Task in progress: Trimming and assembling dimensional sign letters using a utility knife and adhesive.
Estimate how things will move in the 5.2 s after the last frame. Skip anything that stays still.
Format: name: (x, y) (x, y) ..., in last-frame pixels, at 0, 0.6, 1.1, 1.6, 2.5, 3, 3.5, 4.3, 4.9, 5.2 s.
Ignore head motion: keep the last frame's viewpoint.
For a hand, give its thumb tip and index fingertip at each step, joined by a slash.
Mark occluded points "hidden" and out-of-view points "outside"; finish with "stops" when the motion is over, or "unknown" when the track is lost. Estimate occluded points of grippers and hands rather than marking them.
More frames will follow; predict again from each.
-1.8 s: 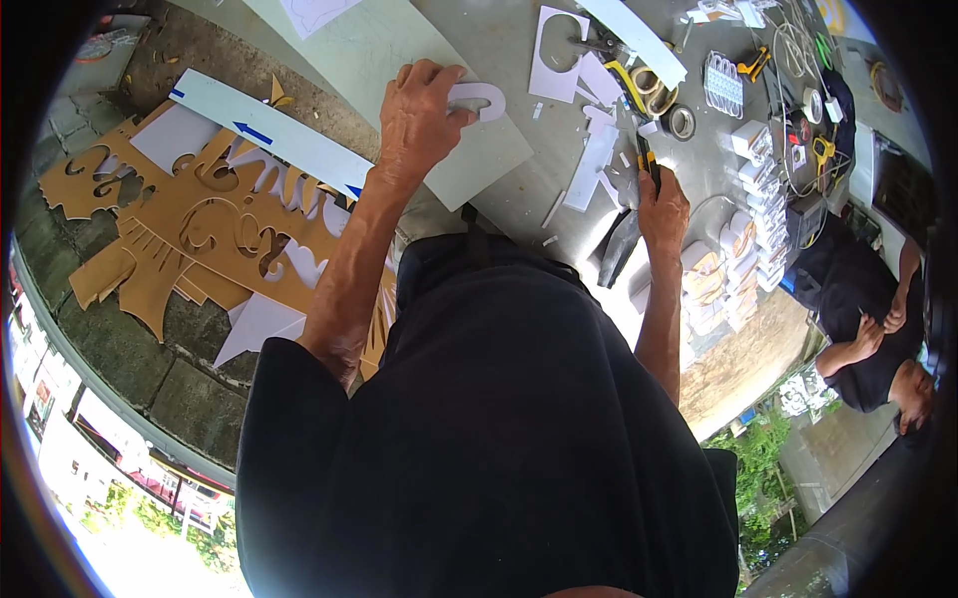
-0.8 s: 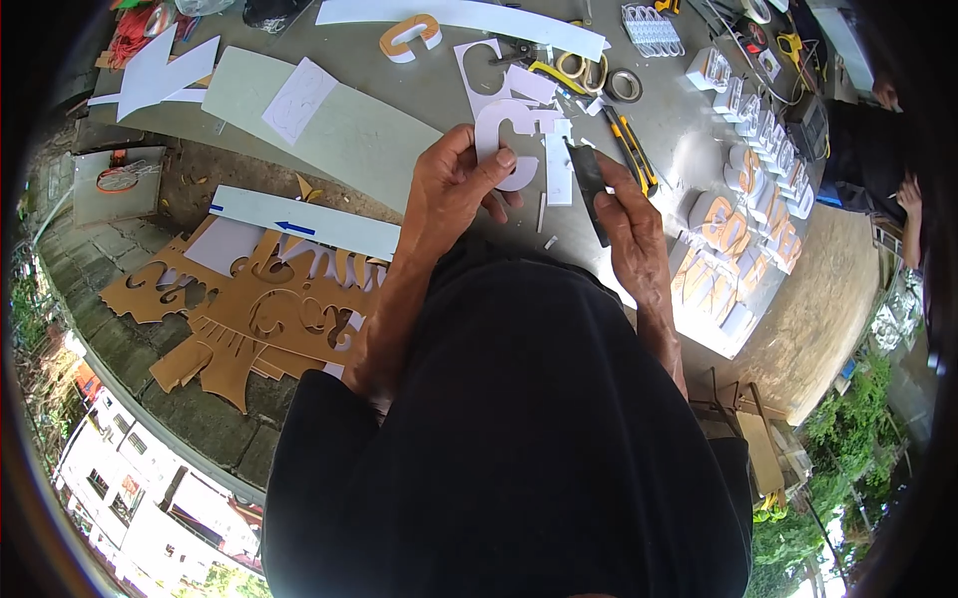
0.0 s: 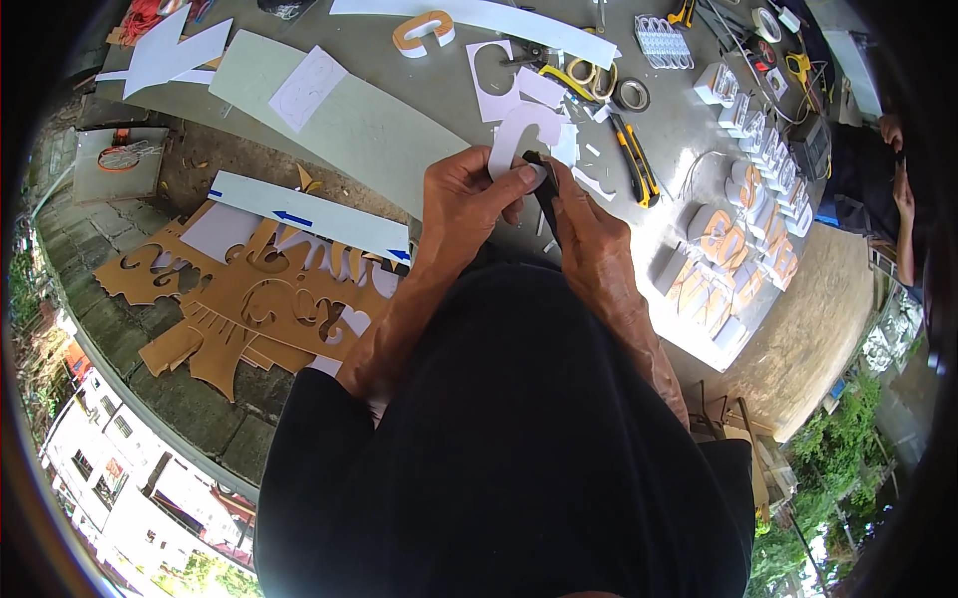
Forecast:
white cut-out letter C: (509, 135) (487, 119) (490, 123) (506, 125) (519, 145) (520, 132) (533, 152) (539, 163) stops
folded black sandpaper: (545, 194) (549, 210) (535, 186) (539, 175) (527, 177) (559, 184) (529, 173) (533, 205) stops
left hand: (529, 172)/(530, 168) (514, 153)/(518, 152) (519, 162)/(522, 156) (529, 164)/(529, 159) (526, 186)/(517, 182) (530, 177)/(519, 167) (512, 175)/(507, 166) (517, 180)/(512, 171) stops
right hand: (566, 211)/(552, 161) (566, 223)/(557, 172) (557, 200)/(547, 147) (557, 195)/(554, 145) (572, 206)/(537, 172) (584, 211)/(564, 167) (567, 221)/(540, 169) stops

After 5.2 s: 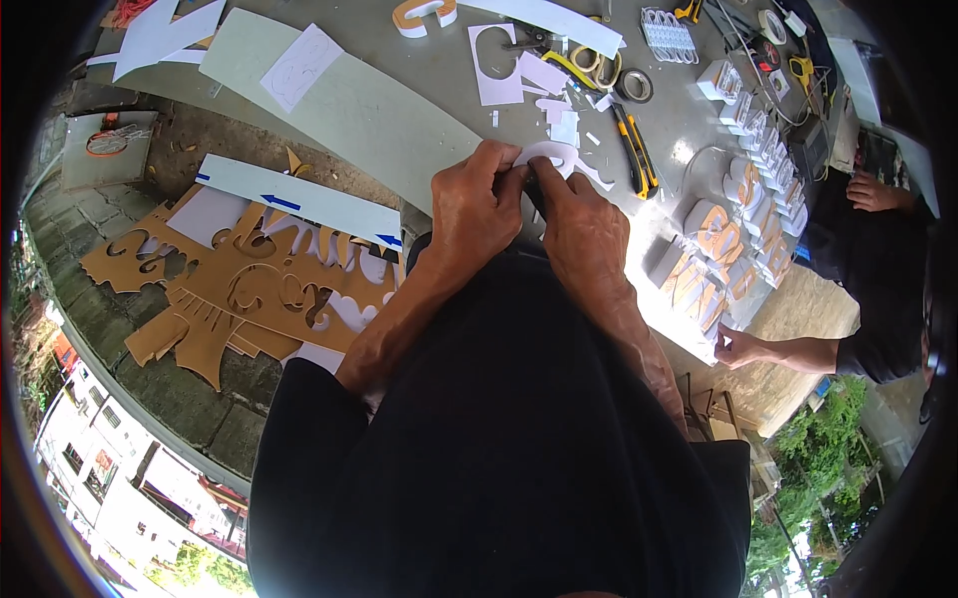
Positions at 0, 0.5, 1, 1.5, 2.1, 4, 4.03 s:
white cut-out letter C: (545, 149) (532, 130) (536, 140) (537, 128) (549, 152) (546, 186) (547, 185)
folded black sandpaper: (534, 191) (542, 191) (525, 182) (604, 170) (605, 154) (610, 204) (612, 203)
left hand: (520, 166)/(515, 157) (506, 156)/(496, 148) (512, 160)/(502, 153) (506, 148)/(500, 134) (523, 175)/(525, 145) (573, 160)/(569, 164) (576, 159)/(572, 163)
right hand: (550, 202)/(540, 162) (564, 202)/(557, 165) (550, 201)/(538, 159) (613, 161)/(607, 151) (593, 165)/(587, 155) (600, 195)/(601, 201) (597, 193)/(600, 198)

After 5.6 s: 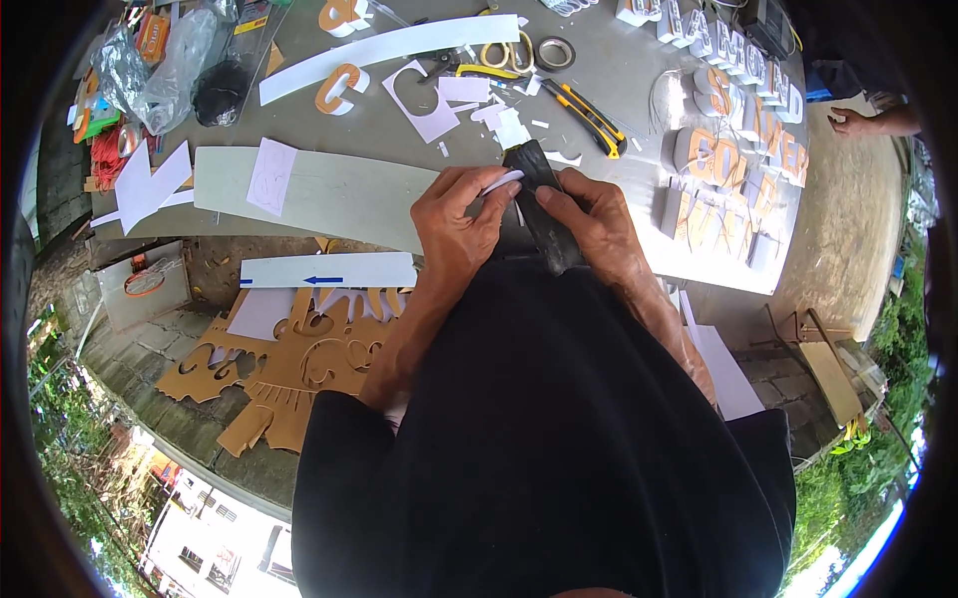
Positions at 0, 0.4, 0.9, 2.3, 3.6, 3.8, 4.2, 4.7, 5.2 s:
white cut-out letter C: (501, 181) (508, 185) (512, 181) (513, 180) (503, 170) (507, 175) (509, 173) (467, 194) (482, 211)
folded black sandpaper: (540, 205) (528, 199) (530, 199) (532, 196) (529, 207) (527, 206) (530, 206) (554, 188) (526, 174)
left hand: (511, 184)/(501, 168) (510, 185)/(508, 171) (511, 185)/(512, 173) (514, 184)/(513, 174) (503, 180)/(503, 173) (506, 182)/(505, 174) (504, 179)/(504, 171) (457, 163)/(463, 165) (474, 173)/(483, 173)
right hand: (544, 194)/(537, 201) (535, 182)/(532, 194) (534, 188)/(533, 185) (540, 178)/(544, 186) (535, 184)/(539, 188) (534, 185)/(538, 189) (535, 184)/(538, 189) (568, 176)/(572, 185) (526, 159)/(519, 164)

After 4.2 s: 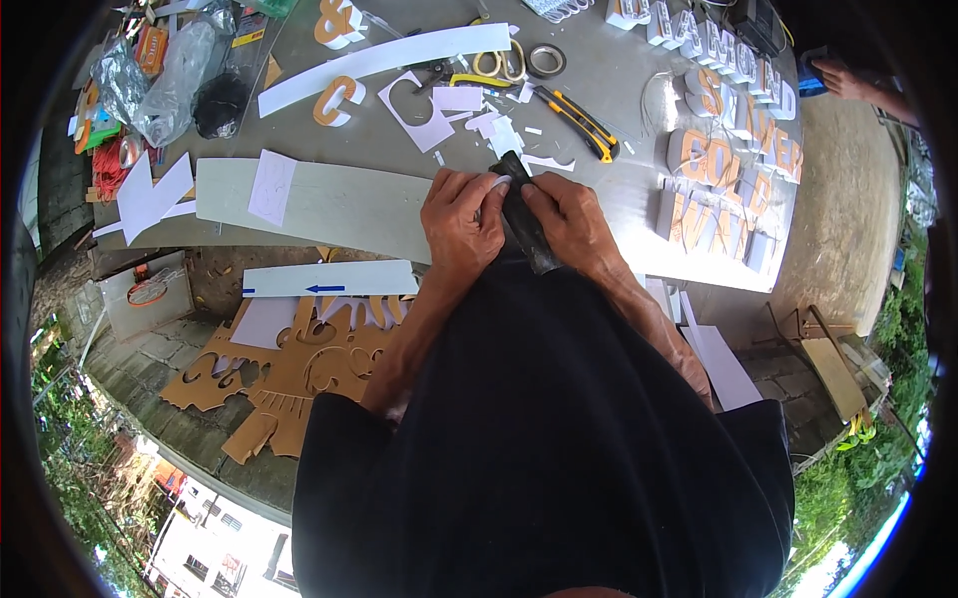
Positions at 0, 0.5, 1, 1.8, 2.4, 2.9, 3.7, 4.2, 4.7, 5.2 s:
white cut-out letter C: (501, 181) (462, 203) (477, 219) (486, 209) (503, 189) (497, 181) (480, 169) (507, 185) (478, 183) (484, 191)
folded black sandpaper: (524, 212) (547, 194) (518, 181) (549, 191) (558, 202) (586, 184) (522, 185) (518, 187) (559, 195) (554, 171)
left hand: (498, 187)/(497, 179) (451, 173)/(457, 175) (468, 181)/(476, 182) (466, 175)/(482, 177) (498, 183)/(499, 162) (486, 184)/(479, 166) (477, 183)/(470, 173) (486, 193)/(483, 191) (467, 181)/(463, 164) (469, 180)/(473, 169)
right hand: (528, 191)/(531, 195) (559, 182)/(564, 191) (517, 166)/(512, 172) (553, 184)/(548, 172) (547, 191)/(543, 180) (592, 165)/(579, 157) (532, 186)/(535, 210) (520, 189)/(525, 213) (560, 182)/(549, 203) (553, 169)/(554, 159)

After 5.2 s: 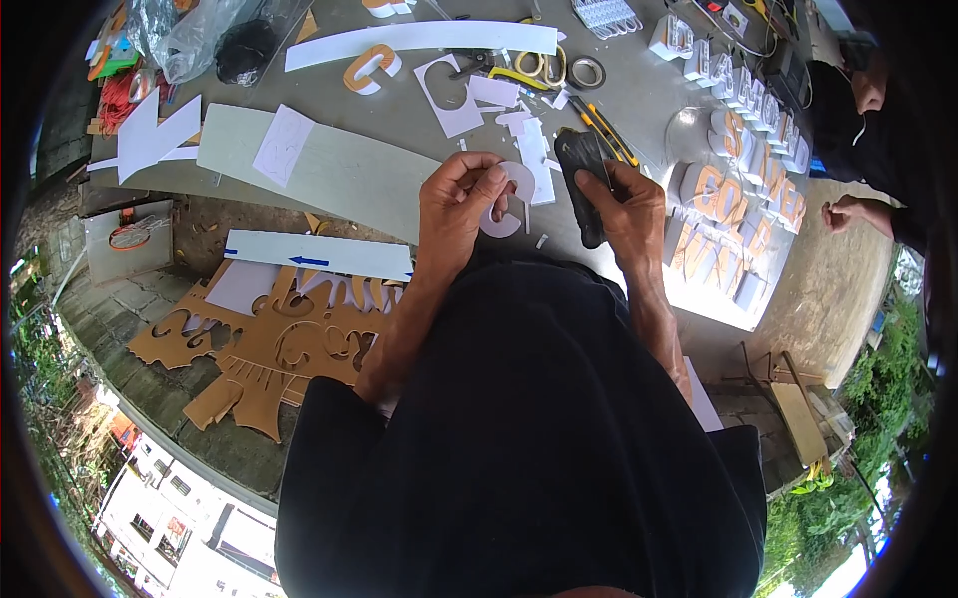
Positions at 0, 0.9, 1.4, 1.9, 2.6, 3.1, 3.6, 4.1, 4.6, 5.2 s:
white cut-out letter C: (512, 187) (535, 165) (521, 139) (525, 131) (506, 139) (536, 147) (527, 175) (537, 134) (528, 126) (525, 113)
folded black sandpaper: (581, 181) (552, 186) (533, 163) (533, 160) (523, 178) (544, 166) (543, 153) (563, 158) (554, 153) (541, 169)
left hand: (500, 173)/(504, 163) (531, 154)/(524, 148) (515, 122)/(505, 125) (511, 113)/(503, 116) (500, 109)/(493, 113) (533, 129)/(527, 130) (531, 125)/(525, 126) (534, 133)/(528, 123) (523, 126)/(523, 123) (514, 108)/(519, 111)
right hand: (581, 179)/(582, 170) (555, 180)/(555, 145) (538, 161)/(543, 105) (547, 157)/(551, 104) (545, 163)/(547, 106) (561, 162)/(557, 105) (561, 158)/(557, 109) (564, 149)/(571, 124) (560, 146)/(565, 106) (560, 158)/(567, 103)

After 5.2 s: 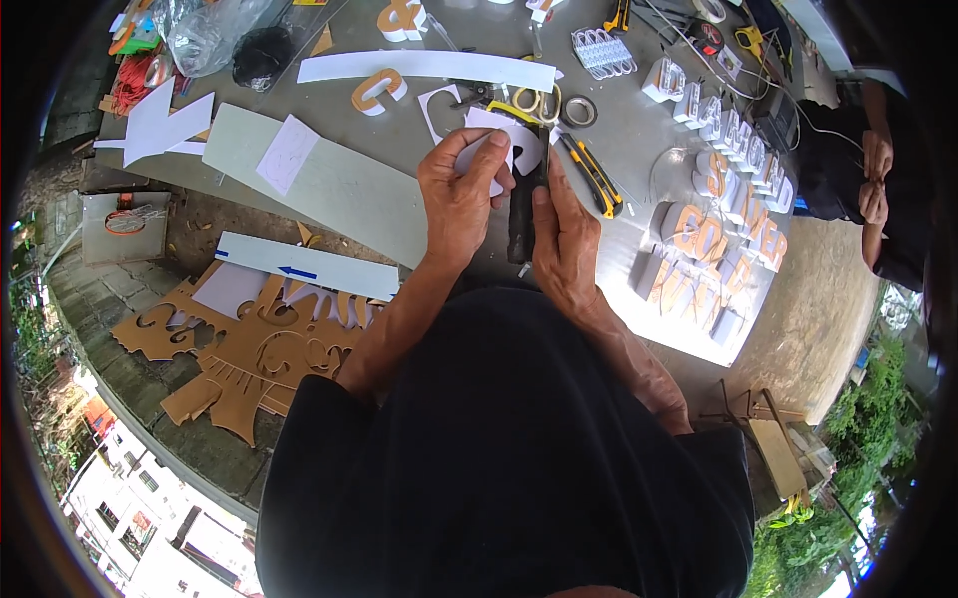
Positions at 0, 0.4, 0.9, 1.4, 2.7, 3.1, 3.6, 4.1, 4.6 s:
white cut-out letter C: (513, 144) (513, 151) (511, 154) (501, 188) (517, 161) (522, 155) (511, 145) (533, 122) (527, 104)
folded black sandpaper: (524, 197) (523, 181) (524, 178) (523, 207) (546, 160) (562, 188) (529, 202) (558, 144) (558, 175)
left hand: (504, 138)/(508, 142) (500, 144)/(506, 147) (494, 145)/(501, 148) (508, 176)/(509, 181) (519, 160)/(519, 159) (508, 148)/(513, 151) (511, 140)/(513, 133) (538, 122)/(537, 109) (542, 104)/(544, 103)
right hand: (542, 187)/(552, 136) (537, 180)/(544, 127) (538, 181)/(545, 129) (537, 203)/(524, 158) (547, 188)/(556, 156) (573, 187)/(576, 161) (539, 201)/(555, 146) (555, 184)/(577, 132) (537, 198)/(581, 134)

